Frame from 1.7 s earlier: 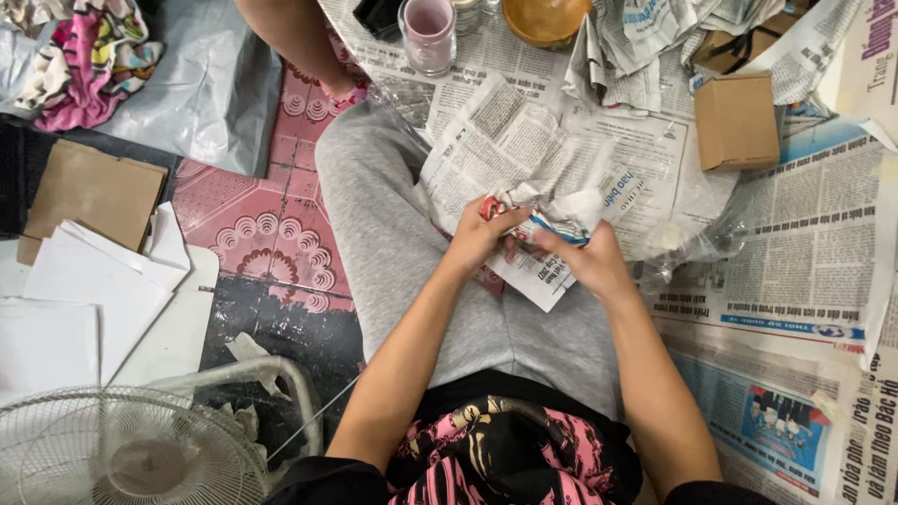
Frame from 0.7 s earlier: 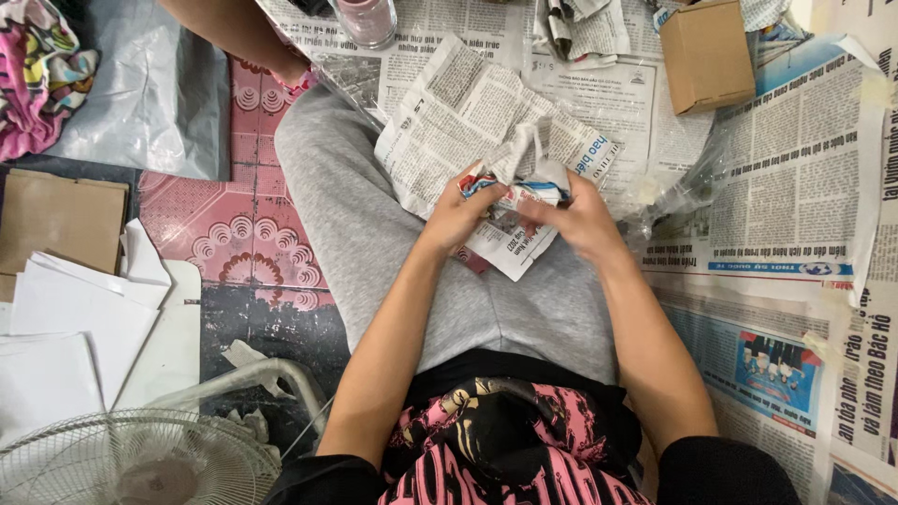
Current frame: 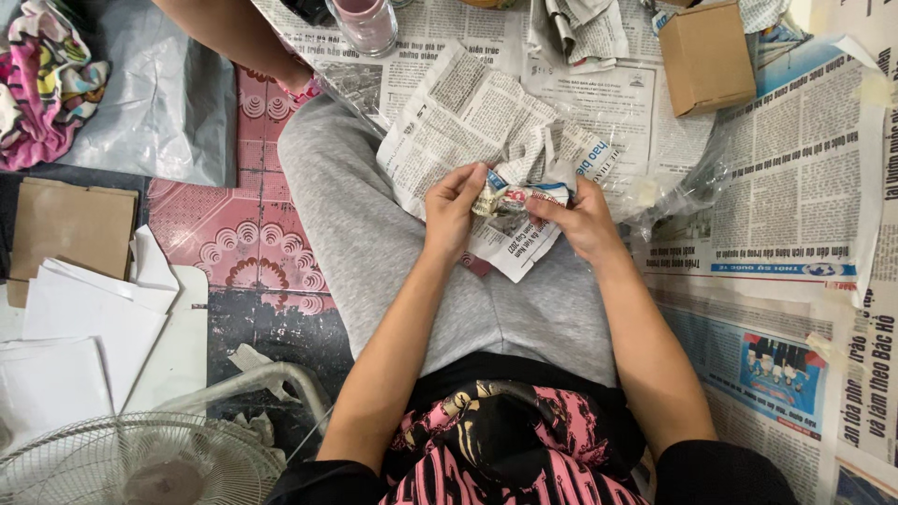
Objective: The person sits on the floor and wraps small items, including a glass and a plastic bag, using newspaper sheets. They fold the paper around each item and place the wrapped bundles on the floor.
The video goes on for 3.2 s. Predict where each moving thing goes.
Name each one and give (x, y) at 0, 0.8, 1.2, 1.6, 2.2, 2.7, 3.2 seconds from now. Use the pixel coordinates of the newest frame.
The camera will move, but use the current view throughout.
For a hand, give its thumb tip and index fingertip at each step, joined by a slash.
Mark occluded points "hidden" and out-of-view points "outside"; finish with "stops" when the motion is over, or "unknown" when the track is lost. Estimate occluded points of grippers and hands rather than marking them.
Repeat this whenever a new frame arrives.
crumpled newspaper bundle with red and blue print: (523, 188) (528, 193) (524, 187) (519, 191) (519, 186) (512, 210) (514, 202)
left hand: (479, 172)/(488, 165) (481, 160)/(500, 180) (511, 179)/(502, 184) (508, 179)/(495, 162) (517, 185)/(502, 189) (491, 171)/(495, 184) (513, 193)/(506, 198)
right hand: (531, 205)/(534, 190) (536, 195)/(532, 185) (531, 192)/(527, 182) (528, 198)/(524, 185) (530, 185)/(526, 177) (507, 223)/(511, 203) (527, 200)/(526, 194)

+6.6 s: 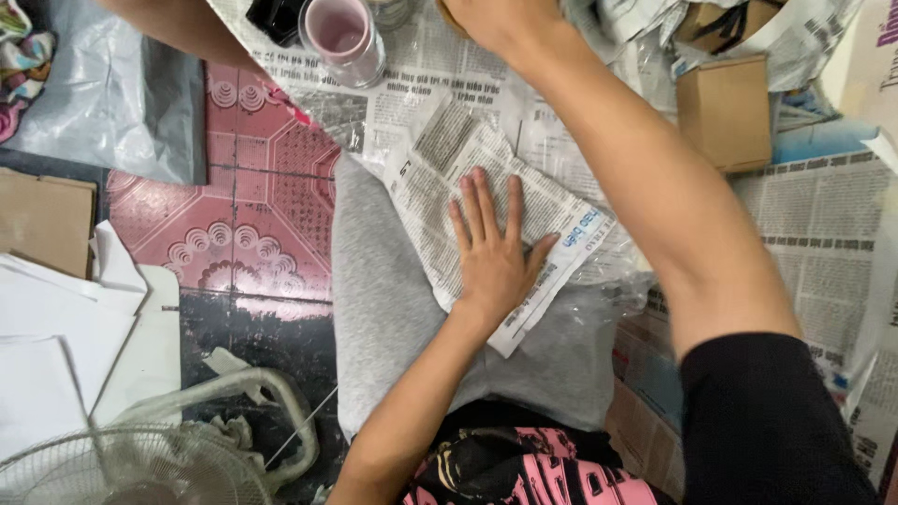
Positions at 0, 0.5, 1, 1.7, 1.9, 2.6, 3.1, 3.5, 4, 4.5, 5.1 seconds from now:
newspaper sheet with blue headline: (488, 217) (488, 217) (480, 219) (467, 229) (464, 216) (487, 203) (519, 233) (535, 211) (537, 213) (533, 206) (534, 205)
small clear glass: hidden hidden (522, 94) (527, 248) (529, 244) (560, 235) (607, 277) (625, 246) (552, 273) (550, 274) (542, 271)
left hand: (557, 236)/(508, 176) (553, 246)/(506, 184) (573, 261)/(543, 188) (488, 280)/(470, 190) (464, 257)/(449, 199) (495, 257)/(485, 175) (501, 286)/(482, 201) (495, 251)/(472, 194) (480, 256)/(408, 213) (449, 272)/(445, 262) (503, 286)/(496, 259)

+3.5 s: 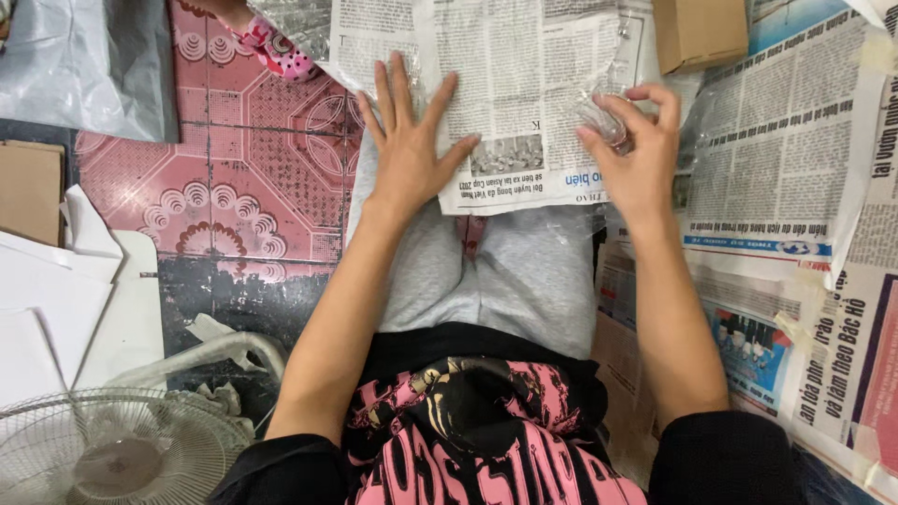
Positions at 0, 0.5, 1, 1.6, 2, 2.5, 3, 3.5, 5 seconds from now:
newspaper sheet with blue headline: (516, 101) (518, 97) (514, 97) (515, 93) (516, 95) (520, 94) (499, 97) (496, 100) (535, 133)
small clear glass: (606, 123) (534, 157) (532, 156) (524, 160) (527, 156) (553, 153) hidden hidden hidden
left hand: (477, 144)/(453, 78) (462, 142)/(388, 91) (433, 170)/(428, 155) (487, 184)/(480, 156) (492, 161)/(485, 153) (508, 162)/(501, 155) (520, 169)/(512, 165) (484, 146)/(490, 142) (490, 181)/(429, 128)
right hand: (580, 132)/(599, 101) (513, 175)/(516, 146) (514, 176)/(515, 144) (509, 175)/(509, 143) (518, 206)/(531, 125) (559, 175)/(575, 125) (552, 144)/(552, 135) (546, 171)/(629, 128) (538, 182)/(538, 176)

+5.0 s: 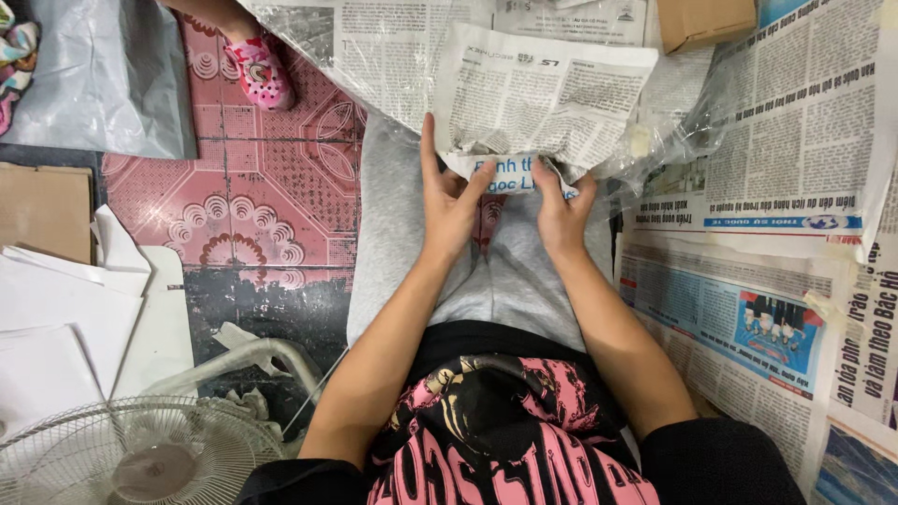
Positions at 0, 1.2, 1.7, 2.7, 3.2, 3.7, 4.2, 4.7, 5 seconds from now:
newspaper sheet with blue headline: (533, 115) (515, 117) (525, 117) (511, 134) (509, 126) (515, 127) (531, 130) (519, 145) (522, 146)
left hand: (489, 167)/(424, 117) (479, 161)/(448, 141) (474, 160)/(473, 161) (490, 162)/(494, 158) (493, 165)/(489, 147) (463, 153)/(488, 138) (478, 168)/(489, 135) (476, 185)/(480, 169) (478, 187)/(489, 154)
right hand: (539, 165)/(540, 159) (538, 190)/(527, 149) (534, 183)/(526, 168) (531, 172)/(526, 161) (520, 172)/(514, 151) (524, 163)/(521, 152) (534, 156)/(528, 152) (501, 189)/(517, 164) (516, 170)/(524, 162)

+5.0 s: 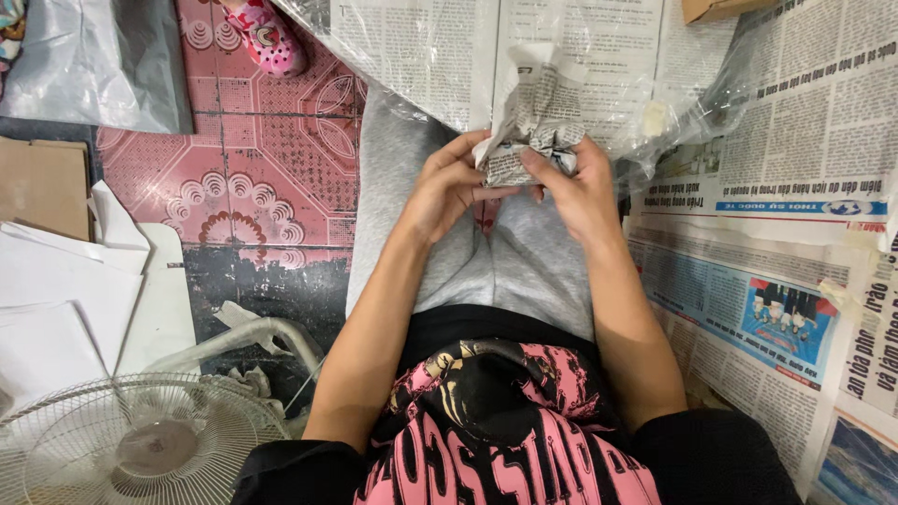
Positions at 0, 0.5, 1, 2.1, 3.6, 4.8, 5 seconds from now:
newspaper sheet with blue headline: (530, 129) (521, 141) (502, 159) (513, 149) (527, 148) (524, 153) (522, 162)
left hand: (484, 173)/(495, 138) (498, 153)/(500, 144) (483, 147)/(491, 136) (462, 133)/(489, 118) (458, 142)/(467, 135) (469, 152)/(480, 142) (478, 172)/(483, 131)
right hand: (524, 155)/(532, 146) (514, 158)/(518, 138) (495, 200)/(509, 157) (515, 173)/(534, 162) (543, 164)/(551, 152) (536, 168)/(547, 157) (531, 176)/(536, 156)

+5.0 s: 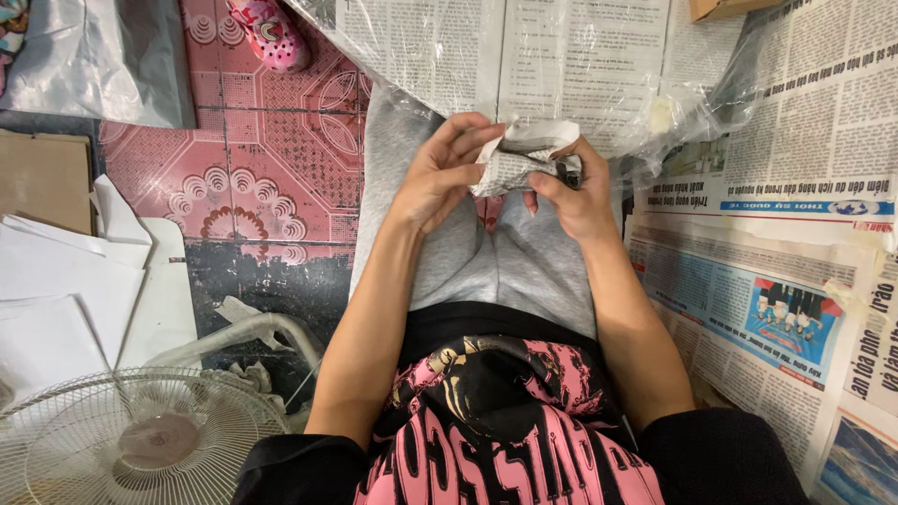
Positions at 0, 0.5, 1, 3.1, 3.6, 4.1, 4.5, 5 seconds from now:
newspaper sheet with blue headline: (526, 160) (518, 170) (523, 179) hidden hidden hidden hidden hidden
folded newspaper piece: hidden hidden hidden outside outside outside outside (511, 42)
left hand: (482, 170)/(487, 129) (490, 173)/(507, 152) (489, 171)/(503, 163) outside outside outside outside (475, 89)/(477, 37)
right hand: (535, 174)/(540, 155) (524, 176)/(538, 165) (509, 192)/(521, 153) unknown

